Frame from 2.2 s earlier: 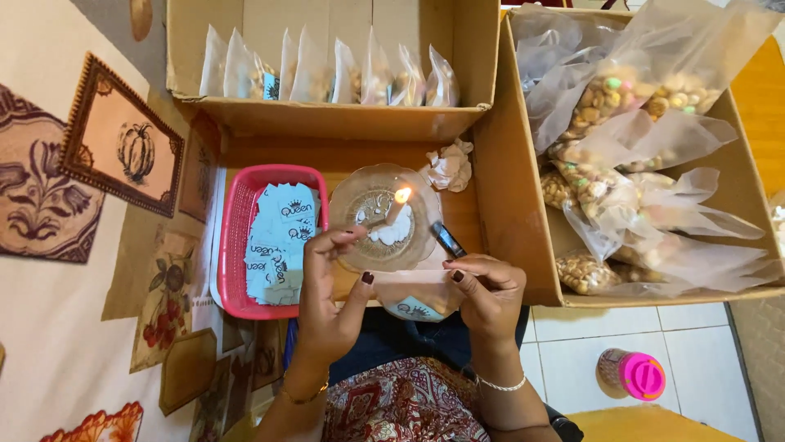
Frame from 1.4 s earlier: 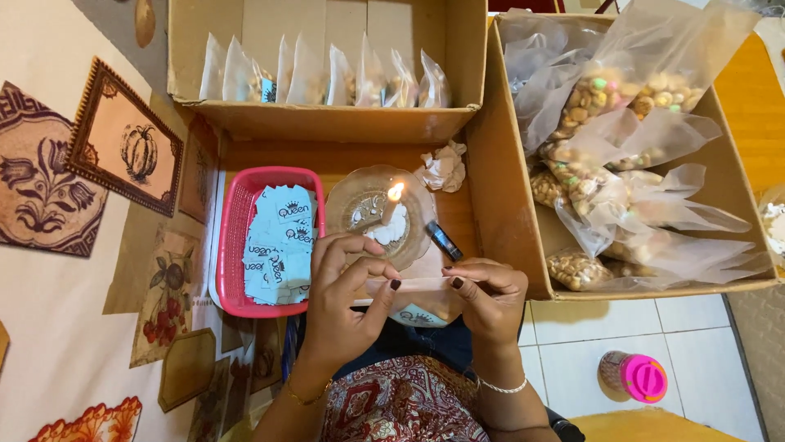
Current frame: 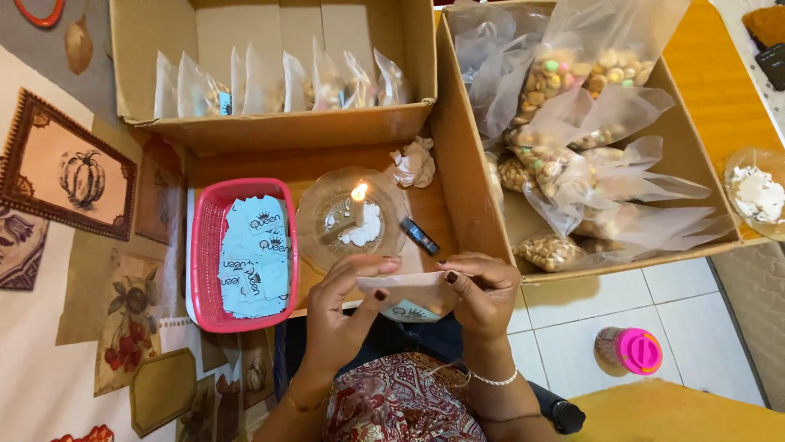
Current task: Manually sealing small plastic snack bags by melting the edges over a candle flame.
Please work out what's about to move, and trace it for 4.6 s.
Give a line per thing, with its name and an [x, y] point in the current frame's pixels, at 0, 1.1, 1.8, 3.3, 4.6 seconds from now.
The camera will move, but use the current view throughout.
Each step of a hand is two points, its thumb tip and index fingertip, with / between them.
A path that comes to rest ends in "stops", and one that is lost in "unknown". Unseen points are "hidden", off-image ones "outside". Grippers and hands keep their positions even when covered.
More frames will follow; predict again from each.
clear snack bag with blue Queen label: [411, 298] [404, 284] [389, 288] [395, 259] [398, 241]
left hand: [387, 290]/[397, 269] [403, 278]/[401, 269] [370, 262]/[378, 265] [377, 238]/[375, 242] [370, 209]/[366, 210]
right hand: [445, 272]/[444, 264] [416, 262]/[413, 269] [406, 266]/[411, 265] [405, 240]/[404, 228] [420, 210]/[427, 229]

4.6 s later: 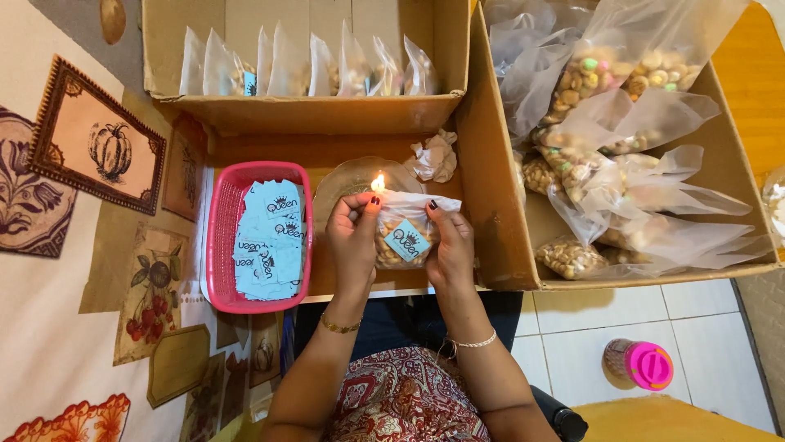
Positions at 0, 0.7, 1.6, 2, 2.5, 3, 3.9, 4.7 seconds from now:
clear snack bag with blue Queen label: [405, 233] [402, 231] [400, 229] [397, 228] [392, 226] [386, 225] [378, 225] [372, 226]
left hand: [379, 199]/[375, 199] [374, 197]/[369, 196] [370, 196]/[366, 194] [367, 195]/[363, 191] [358, 196]/[357, 191] [350, 195]/[352, 192] [340, 196]/[342, 194] [334, 198]/[335, 196]
right hand: [429, 204]/[436, 224] [425, 202]/[430, 221] [424, 200]/[428, 220] [420, 199]/[426, 220] [413, 196]/[417, 214] [406, 192]/[410, 210] [394, 189]/[400, 207] [387, 190]/[393, 206]

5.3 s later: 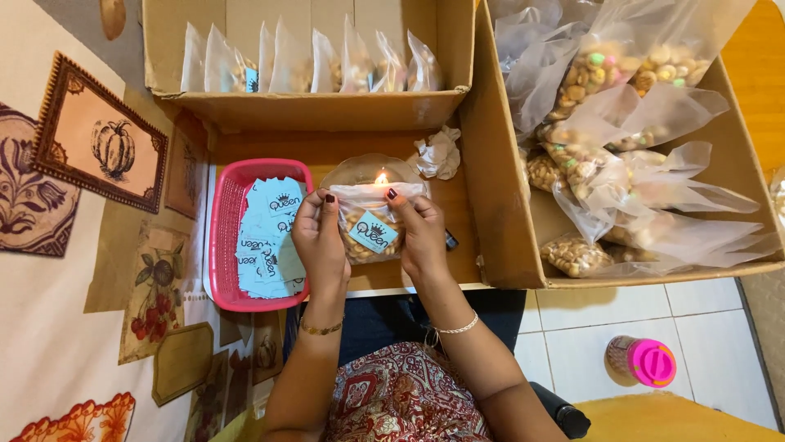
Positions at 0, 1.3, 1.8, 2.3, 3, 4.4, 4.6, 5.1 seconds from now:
clear snack bag with blue Queen label: [372, 225] [394, 258] [394, 258] [392, 259] [394, 261] [403, 268] [397, 267] [397, 279]
left hand: [330, 197]/[332, 194] [364, 243]/[363, 245] [365, 244]/[365, 248] [366, 246]/[365, 251] [380, 252]/[380, 260] [393, 254]/[392, 259] [387, 261]/[386, 265] [373, 277]/[374, 277]
right hand: [387, 191]/[395, 206] [409, 243]/[415, 219] [397, 249]/[403, 221] [391, 261]/[406, 217] [392, 254]/[396, 238] [409, 254]/[405, 260] [402, 260]/[412, 264] [395, 294]/[428, 286]

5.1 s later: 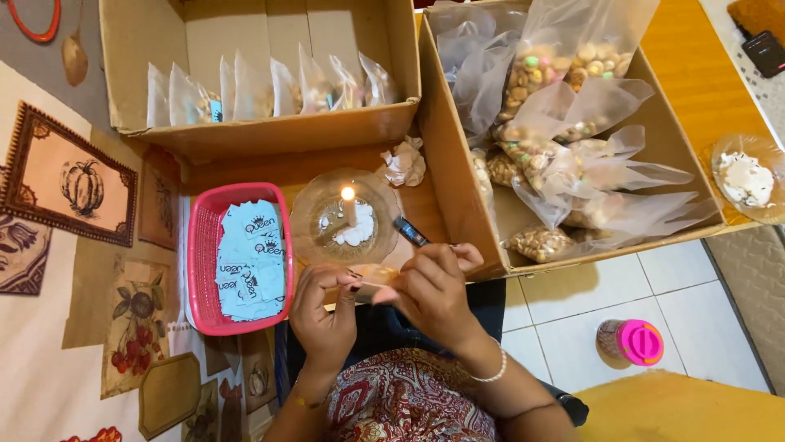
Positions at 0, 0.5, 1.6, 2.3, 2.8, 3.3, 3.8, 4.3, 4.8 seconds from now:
clear snack bag with blue Queen label: [374, 281] [385, 313] [200, 102] [331, 23] [406, 85] [386, 93] [384, 113] [388, 101] [385, 102]
small clear snack bag: [346, 86] [346, 86] [346, 86] [346, 86] [341, 98] [337, 109] [333, 120] [328, 114] [326, 113]
left hand: [351, 281]/[353, 283] [357, 299]/[359, 302] [107, 47]/[132, 67] [321, 59]/[323, 53] [374, 100]/[385, 80] [368, 114]/[369, 93] [362, 109]/[358, 91] [361, 117]/[364, 106] [359, 115]/[354, 104]
right hand: [374, 296]/[405, 285] [406, 319]/[431, 313] unknown

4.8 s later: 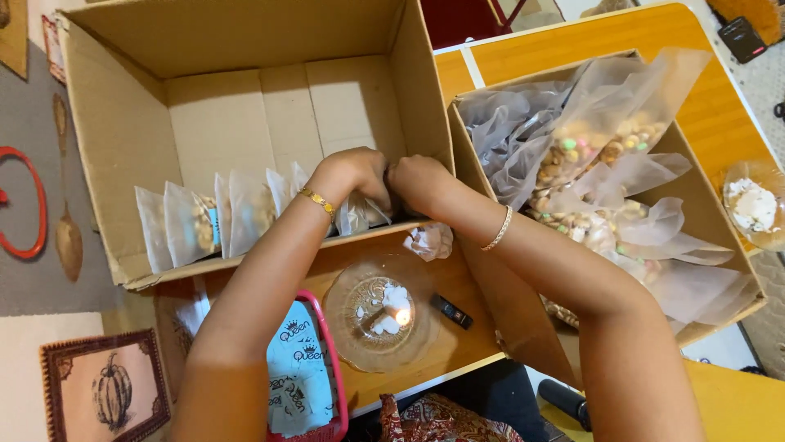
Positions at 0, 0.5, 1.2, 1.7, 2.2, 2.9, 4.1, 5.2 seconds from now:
clear snack bag with blue Queen label: [412, 192] [410, 194] [408, 176] [404, 166] stops
small clear snack bag: [389, 203] [389, 203] [389, 203] [389, 203] [384, 194] [375, 180] stops
small clear snack bag: [353, 216] [353, 218] [353, 209] [353, 209] [353, 209] [355, 194] hidden [351, 222]
left hand: [391, 218]/[378, 196] [408, 218]/[394, 187] [383, 153]/[391, 134] [377, 146]/[376, 137] [372, 150]/[371, 158] [344, 154]/[351, 152] [289, 148]/[280, 148] [206, 221]/[183, 223]
right hand: [407, 189]/[405, 187] [414, 166]/[417, 155] [416, 203]/[421, 192] [400, 203]/[411, 195] [401, 214]/[410, 189] [349, 237]/[367, 240] [331, 226]/[337, 222] [279, 208]/[263, 194]

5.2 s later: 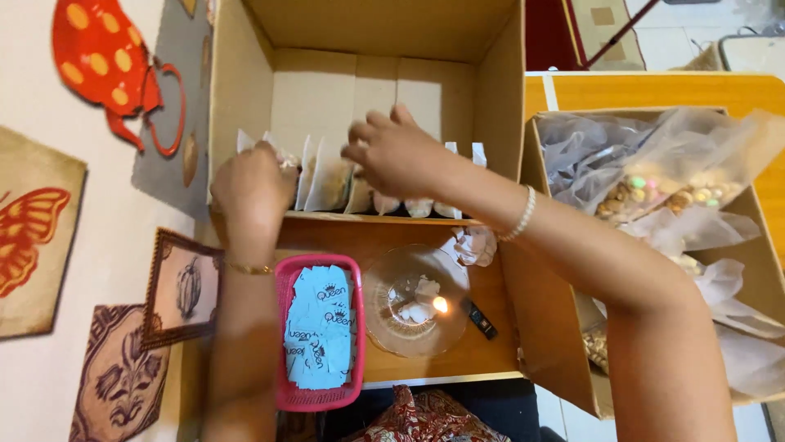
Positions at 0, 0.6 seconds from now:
left hand: [292, 172]/[272, 169] [267, 178]/[262, 181]
right hand: [360, 174]/[349, 159] [296, 156]/[287, 159]

